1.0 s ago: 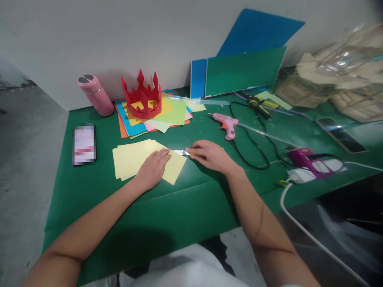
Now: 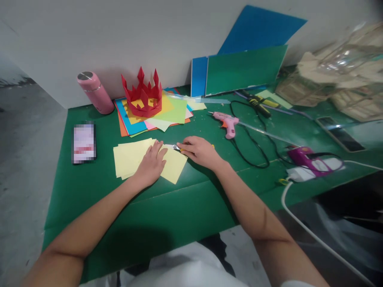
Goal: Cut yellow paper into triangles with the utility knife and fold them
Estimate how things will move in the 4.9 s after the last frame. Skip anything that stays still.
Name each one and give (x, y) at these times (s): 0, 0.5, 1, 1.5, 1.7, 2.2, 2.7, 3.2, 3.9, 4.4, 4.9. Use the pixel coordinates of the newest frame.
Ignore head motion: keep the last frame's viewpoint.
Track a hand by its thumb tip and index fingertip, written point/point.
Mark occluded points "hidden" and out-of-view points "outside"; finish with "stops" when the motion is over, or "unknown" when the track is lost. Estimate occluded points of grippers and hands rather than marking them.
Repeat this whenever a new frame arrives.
yellow utility knife: (185, 150) (176, 145) (200, 130) (202, 133) stops
stack of yellow paper sheets: (132, 159) (132, 159) (132, 159) (139, 158) (141, 165) (152, 171) (161, 161) (166, 161) (180, 170) (180, 175) (177, 185)
single yellow paper sheet: (169, 163) (169, 163) (168, 164) (164, 164) (164, 164) (167, 154) (173, 148) (164, 153) (178, 162) (183, 160) (186, 154)
left hand: (163, 159)/(166, 151) (163, 159)/(167, 151) (163, 160)/(169, 150) (153, 160)/(144, 138) (154, 164)/(144, 142) (152, 152)/(149, 150) (158, 149)/(154, 143) (157, 147)/(156, 141) (161, 154)/(160, 146) (161, 156)/(162, 153) (161, 160)/(162, 156)
right hand: (181, 151)/(176, 146) (173, 146)/(169, 142) (196, 130)/(195, 129) (173, 166)/(173, 146) (174, 165)/(171, 151) (181, 146)/(184, 131) (185, 141)/(187, 132) (180, 143)/(182, 124) (180, 150)/(185, 148) (181, 149)/(183, 144) (186, 142)/(189, 141)

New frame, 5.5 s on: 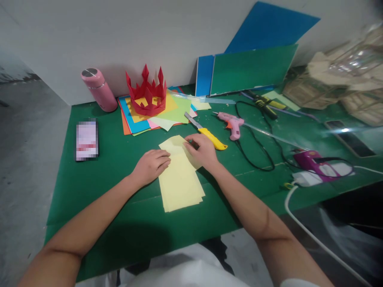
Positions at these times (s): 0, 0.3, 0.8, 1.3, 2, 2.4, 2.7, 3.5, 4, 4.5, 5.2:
single yellow paper sheet: (181, 154) (179, 153) (176, 155) (178, 153) (177, 154) (176, 159) stops
left hand: (170, 162)/(172, 162) (170, 164)/(172, 160) (169, 164)/(168, 158) (167, 160)/(166, 160) (166, 159)/(165, 157) (166, 159)/(166, 157) (165, 158)/(165, 157) (165, 159)/(166, 158) (165, 159)/(165, 158) (165, 159)/(164, 158) (165, 159)/(168, 153)
right hand: (185, 144)/(184, 143) (184, 145)/(181, 146) (180, 155)/(174, 155) (184, 145)/(179, 140) (183, 146)/(180, 149) (177, 159)/(174, 161) stops

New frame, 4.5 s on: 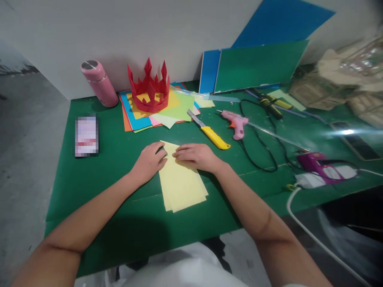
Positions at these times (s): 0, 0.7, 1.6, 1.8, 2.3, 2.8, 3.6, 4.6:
left hand: (166, 157)/(166, 156) (166, 157)/(169, 151) (166, 157)/(169, 151) (165, 157)/(169, 151) (165, 157)/(169, 151) (165, 156)/(169, 151) (167, 167)/(173, 169) (167, 167)/(173, 168)

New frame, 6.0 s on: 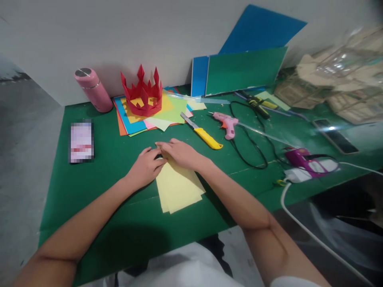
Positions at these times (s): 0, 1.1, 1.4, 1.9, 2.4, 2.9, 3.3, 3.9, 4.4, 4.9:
stack of yellow paper sheets: (179, 186) (179, 186) (179, 186) (179, 186) (182, 189) (179, 195) stops
single yellow paper sheet: (174, 162) (175, 161) (175, 161) (175, 160) (173, 163) (174, 166) (163, 132) (180, 129) (170, 152) (171, 155)
left hand: (163, 162)/(168, 163) (165, 159)/(168, 154) (164, 159)/(168, 152) (164, 159)/(166, 152) (164, 162)/(163, 152) (165, 158)/(164, 162) (156, 146)/(154, 143) (168, 158)/(165, 156) (161, 156)/(152, 146) (152, 161)/(161, 162)
right hand: (166, 153)/(158, 147) (182, 153)/(171, 149) (196, 151)/(189, 156) (196, 145)/(192, 149) (180, 157)/(185, 156) (183, 157)/(184, 160) (190, 142)/(185, 132) (184, 139)/(188, 142) (181, 149)/(178, 148) (186, 158)/(175, 157)

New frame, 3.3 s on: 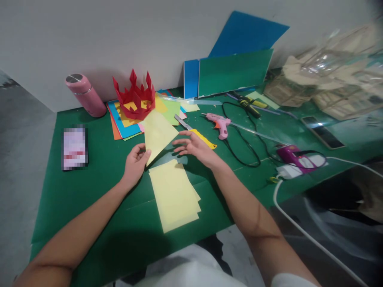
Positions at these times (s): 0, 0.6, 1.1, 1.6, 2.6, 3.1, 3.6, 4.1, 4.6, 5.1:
single yellow paper sheet: (158, 136) (174, 131) (165, 155) (166, 157) (166, 153) stops
left hand: (151, 149)/(149, 146) (163, 161)/(161, 159) (156, 159)/(147, 150) (148, 164)/(156, 165) (158, 159)/(154, 162) (158, 158)/(154, 163) (156, 157)/(153, 158) (156, 157)/(160, 152) (154, 158)/(162, 158) (152, 159)/(163, 157)
right hand: (184, 144)/(180, 134) (178, 142)/(183, 145) (176, 151)/(173, 151) (181, 159)/(170, 160) (172, 157)/(180, 158) (172, 156)/(179, 158) (172, 156)/(179, 156) (172, 155)/(179, 156) (172, 155)/(178, 155) (173, 156)/(174, 150)

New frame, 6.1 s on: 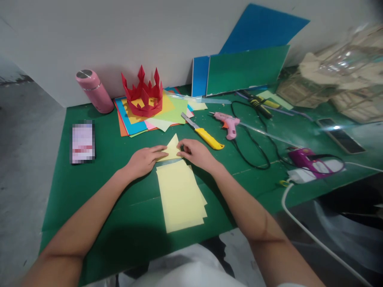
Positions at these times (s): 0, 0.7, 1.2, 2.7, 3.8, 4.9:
yellow utility knife: (203, 132) (203, 132) (203, 132) (203, 132) (202, 132) (193, 145)
left hand: (159, 155)/(169, 155) (161, 157)/(168, 156) (162, 157)/(169, 155) (162, 158)/(168, 157) (164, 161)/(169, 156) (160, 159)/(170, 156)
right hand: (178, 154)/(179, 150) (177, 155)/(175, 157) (170, 161)/(164, 160) (181, 157)/(170, 161) (200, 138)/(198, 126) (197, 143)/(185, 140)

